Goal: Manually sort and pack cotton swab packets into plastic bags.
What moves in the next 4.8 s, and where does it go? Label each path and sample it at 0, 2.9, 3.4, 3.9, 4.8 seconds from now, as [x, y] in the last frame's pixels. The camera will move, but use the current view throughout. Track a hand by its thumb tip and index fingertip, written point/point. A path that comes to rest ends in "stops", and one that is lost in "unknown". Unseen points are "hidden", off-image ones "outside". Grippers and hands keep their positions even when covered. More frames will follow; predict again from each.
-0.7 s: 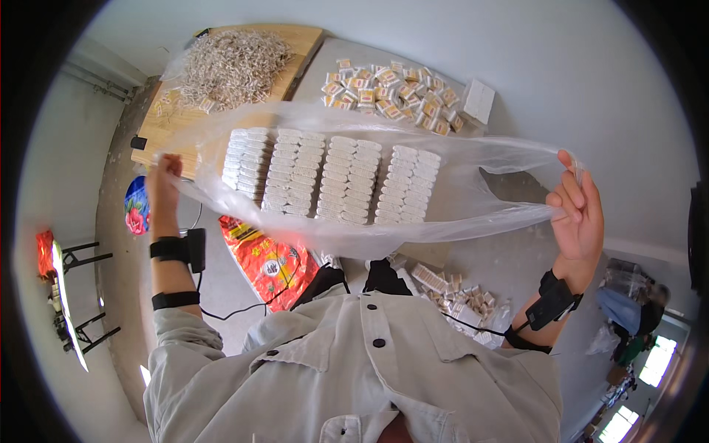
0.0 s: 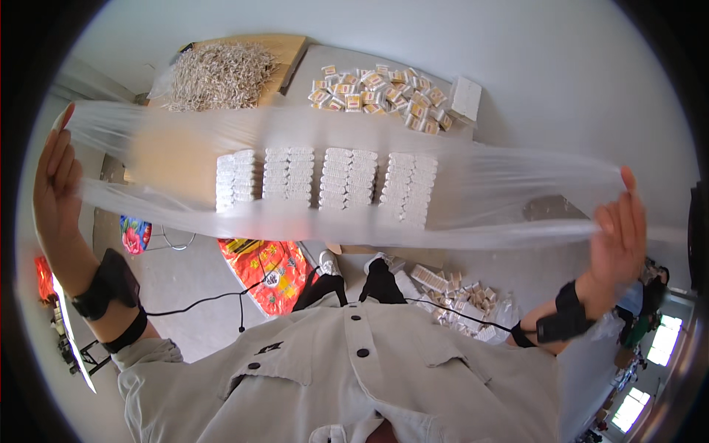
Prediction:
large translucent plastic carrier bag: [330, 183] [299, 121] [189, 173] [182, 174] [316, 162]
wrapped bundle of swab packets: [465, 100] [642, 123] [317, 191] [295, 198] [286, 174]
left hand: [54, 136]/[70, 109] [97, 176]/[170, 67] [92, 232]/[170, 93] [88, 256]/[174, 96] [79, 172]/[184, 61]
right hand: [635, 191]/[617, 156] [675, 214]/[667, 201] [320, 167]/[311, 171] [287, 200]/[322, 184] [469, 154]/[478, 149]

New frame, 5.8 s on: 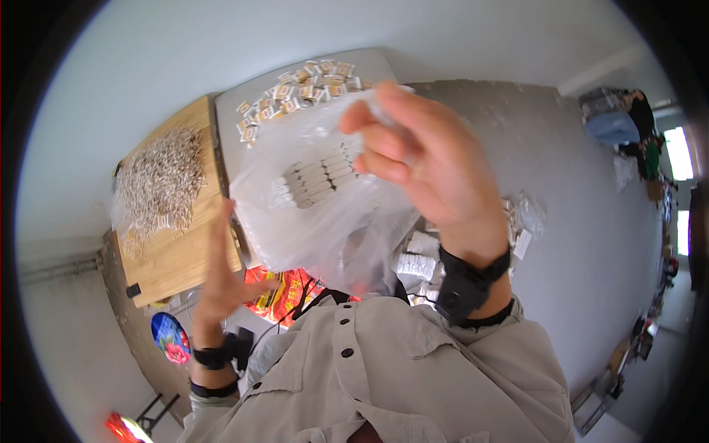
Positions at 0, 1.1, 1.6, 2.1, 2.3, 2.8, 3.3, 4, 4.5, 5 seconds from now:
large translucent plastic carrier bag: [321, 199] [453, 218] [548, 131] [497, 118] [471, 124] [459, 131] [457, 141] stops
left hand: [279, 277]/[231, 202] [313, 234]/[328, 234] [276, 275]/[281, 280] [286, 331]/[288, 335] [302, 378]/[305, 381] [310, 364]/[309, 368] [311, 347]/[309, 350] [279, 306]/[281, 307] [271, 300]/[272, 302] [277, 286]/[280, 290]

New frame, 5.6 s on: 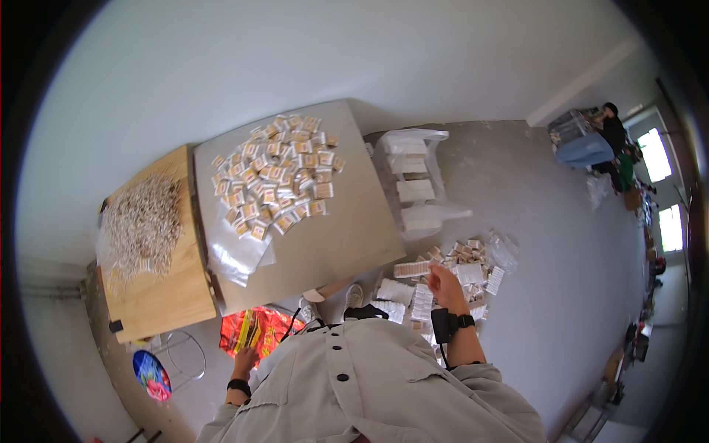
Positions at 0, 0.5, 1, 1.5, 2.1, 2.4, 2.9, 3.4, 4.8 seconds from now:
stack of clear plastic bags: [238, 251] [238, 251] [238, 251] [238, 251] [231, 255] [206, 238] [206, 238] [206, 238] [247, 249]
small yellow-label cotton swab packet: hidden hidden [147, 267] [147, 267] [147, 267] [147, 267] [150, 282] [228, 236] [290, 240]
left hand: [255, 348]/[257, 350] [262, 342]/[267, 345] [254, 302]/[236, 297] [236, 270]/[211, 247] [245, 262]/[231, 243] [226, 255]/[209, 245] [153, 280]/[154, 294] [236, 249]/[232, 245] [250, 255]/[252, 256]
right hand: [435, 267]/[430, 269] [431, 307]/[426, 306] [417, 316]/[416, 317] [297, 290]/[294, 282] [261, 246]/[247, 236] [276, 238]/[261, 232] [272, 238]/[258, 231] [241, 248]/[244, 242] [288, 252]/[297, 245]

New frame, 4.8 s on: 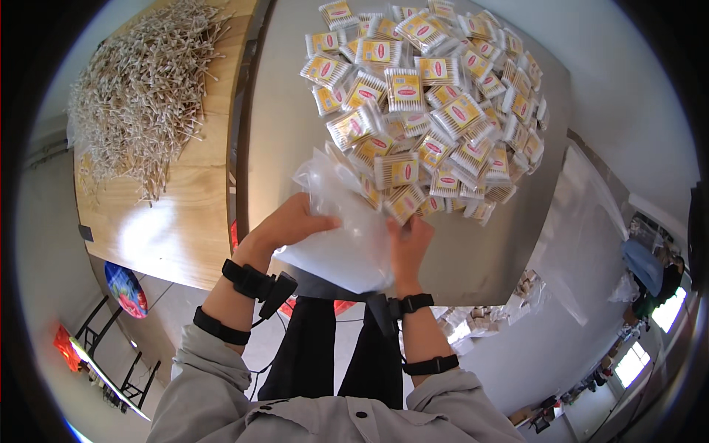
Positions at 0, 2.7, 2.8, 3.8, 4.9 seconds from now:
left hand: [333, 220]/[333, 212] [233, 237]/[231, 218] [236, 234]/[235, 215] [281, 190]/[280, 180] [336, 159]/[337, 160]
right hand: [393, 221]/[412, 217] [470, 331]/[474, 332] [471, 332]/[474, 333] [468, 326]/[470, 326] [463, 336]/[465, 338]

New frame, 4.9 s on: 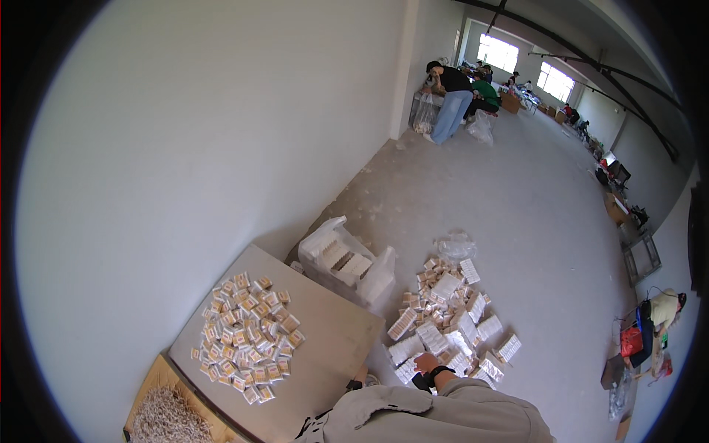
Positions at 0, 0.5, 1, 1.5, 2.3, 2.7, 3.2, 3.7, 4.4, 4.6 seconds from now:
large translucent plastic carrier bag: [347, 262] [347, 262] [347, 262] [347, 262] [350, 249] [345, 255] [343, 246] [367, 232] [396, 253] [398, 261]
left hand: [254, 405]/[258, 405] [255, 440]/[260, 440] outside outside outside [285, 432]/[291, 431] [289, 421]/[293, 419] [284, 409]/[289, 408] [302, 384]/[306, 383] [306, 373]/[311, 372]
right hand: [412, 368]/[417, 365] [410, 377]/[416, 371] [421, 376]/[425, 375] [403, 303]/[402, 310] [336, 246]/[344, 243] [355, 243]/[354, 246] [346, 232]/[347, 233] [370, 212]/[370, 216] [402, 243]/[411, 250] [409, 252]/[413, 258]

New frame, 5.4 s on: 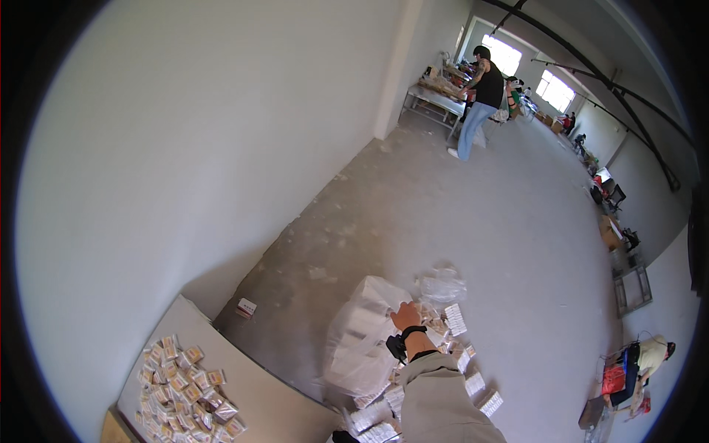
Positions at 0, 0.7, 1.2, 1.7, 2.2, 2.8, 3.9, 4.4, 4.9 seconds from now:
large translucent plastic carrier bag: [366, 338] [361, 372] stops
left hand: [253, 435]/[259, 432] outside outside outside unknown
right hand: [391, 313]/[402, 308] [386, 427]/[390, 423] outside/[373, 442] outside outside outside outside outside outside

